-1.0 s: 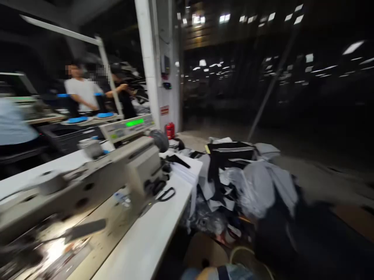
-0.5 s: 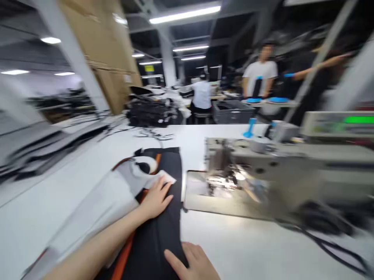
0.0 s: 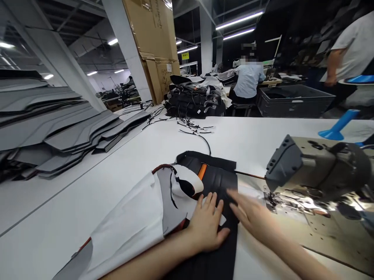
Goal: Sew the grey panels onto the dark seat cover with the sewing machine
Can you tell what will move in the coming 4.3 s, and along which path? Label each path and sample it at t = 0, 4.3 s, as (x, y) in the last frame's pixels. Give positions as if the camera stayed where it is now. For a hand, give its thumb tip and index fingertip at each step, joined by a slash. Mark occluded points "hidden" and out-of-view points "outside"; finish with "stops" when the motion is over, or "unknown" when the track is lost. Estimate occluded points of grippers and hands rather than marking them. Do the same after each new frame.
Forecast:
dark seat cover with orange stripe and grey panels: (175, 218) (193, 242)
left hand: (233, 235)/(223, 204) (189, 184)/(185, 176)
right hand: (230, 209)/(228, 194) outside/(199, 269)

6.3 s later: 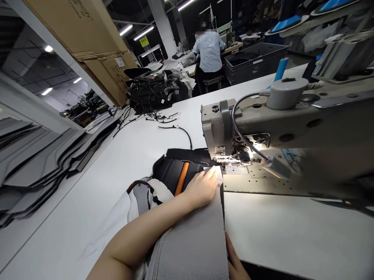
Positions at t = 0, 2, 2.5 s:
dark seat cover with orange stripe and grey panels: (175, 218) (186, 214) (189, 207)
right hand: (215, 265)/(202, 253) (231, 253)/(218, 251) (228, 195)/(223, 194)

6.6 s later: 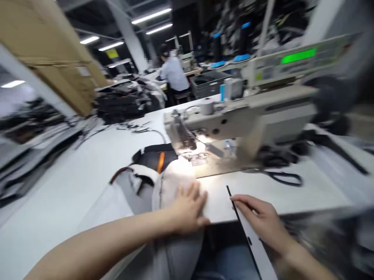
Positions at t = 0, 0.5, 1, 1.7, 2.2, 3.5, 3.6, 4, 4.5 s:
dark seat cover with orange stripe and grey panels: (161, 206) (157, 204) (157, 196) (162, 200) (162, 200) (160, 193) (160, 192) (158, 201) (160, 201)
narrow grey strip with black edge: (252, 240) (210, 208) (198, 200) hidden hidden hidden hidden hidden hidden
left hand: (204, 219)/(201, 191) (188, 266)/(181, 264) (193, 253)/(188, 249) (183, 177)/(187, 167) (185, 176)/(187, 167) (188, 182)/(187, 173) (192, 192)/(190, 177) (184, 190)/(186, 177) (183, 176)/(186, 165)
right hand: (237, 199)/(231, 198) (203, 185)/(195, 178) (188, 203)/(183, 183) (190, 206)/(188, 188) (189, 205)/(187, 188) (191, 215)/(185, 216) (187, 222)/(179, 224) (185, 229)/(184, 243) (189, 210)/(184, 214)

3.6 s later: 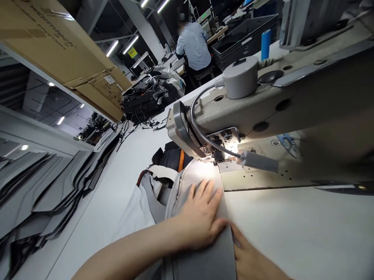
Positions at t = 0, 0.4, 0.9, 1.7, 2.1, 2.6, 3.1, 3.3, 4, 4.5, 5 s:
dark seat cover with orange stripe and grey panels: (181, 210) (180, 221) (182, 221) (178, 201) (176, 203) (176, 198) (177, 191) (178, 199) (177, 200) (177, 210) (174, 200)
left hand: (225, 217)/(220, 189) (213, 209)/(214, 188) (211, 187)/(213, 171) (212, 174)/(212, 173) (209, 227)/(215, 192) (215, 209)/(216, 184) (209, 193)/(214, 172) (200, 207)/(209, 184) (208, 204)/(214, 181) (212, 181)/(219, 172) (213, 204)/(215, 177)
right hand: (220, 261)/(208, 257) (217, 270)/outside (222, 241)/(215, 243) (219, 206)/(210, 201) (217, 227)/(208, 217) (229, 218)/(216, 206) (233, 204)/(213, 190) (240, 221)/(214, 207) (232, 208)/(215, 202) (237, 203)/(215, 198) (233, 205)/(221, 207)

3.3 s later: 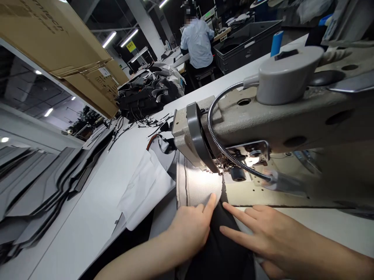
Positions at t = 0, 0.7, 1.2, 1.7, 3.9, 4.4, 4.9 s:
dark seat cover with orange stripe and grey panels: (178, 214) (177, 216) (177, 228) (175, 217) hidden hidden (173, 194)
left hand: (203, 224)/(213, 195) (213, 222)/(219, 193) (218, 194)/(224, 183) (220, 223)/(222, 190) unknown
right hand: (251, 244)/(222, 227) (241, 227)/(222, 219) (248, 222)/(222, 214) (245, 227)/(230, 228) unknown

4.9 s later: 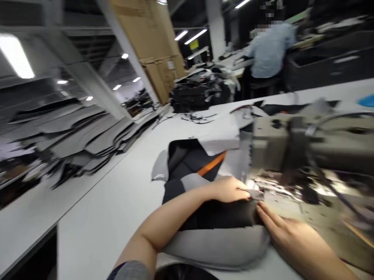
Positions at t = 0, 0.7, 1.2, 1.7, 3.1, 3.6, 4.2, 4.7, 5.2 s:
dark seat cover with orange stripe and grey panels: (207, 183) (217, 189) (211, 187) (214, 192) (211, 189) (207, 189) (208, 189) (208, 190) (211, 196)
left hand: (251, 197)/(250, 202) (263, 192)/(269, 197) unknown
right hand: (287, 234)/(263, 213) (275, 223)/(262, 198) (272, 222)/(259, 201) (267, 231)/(268, 236) (252, 239)/(246, 221) (254, 237)/(242, 219) (255, 237)/(244, 217) (262, 238)/(250, 223) (254, 261)/(246, 243)

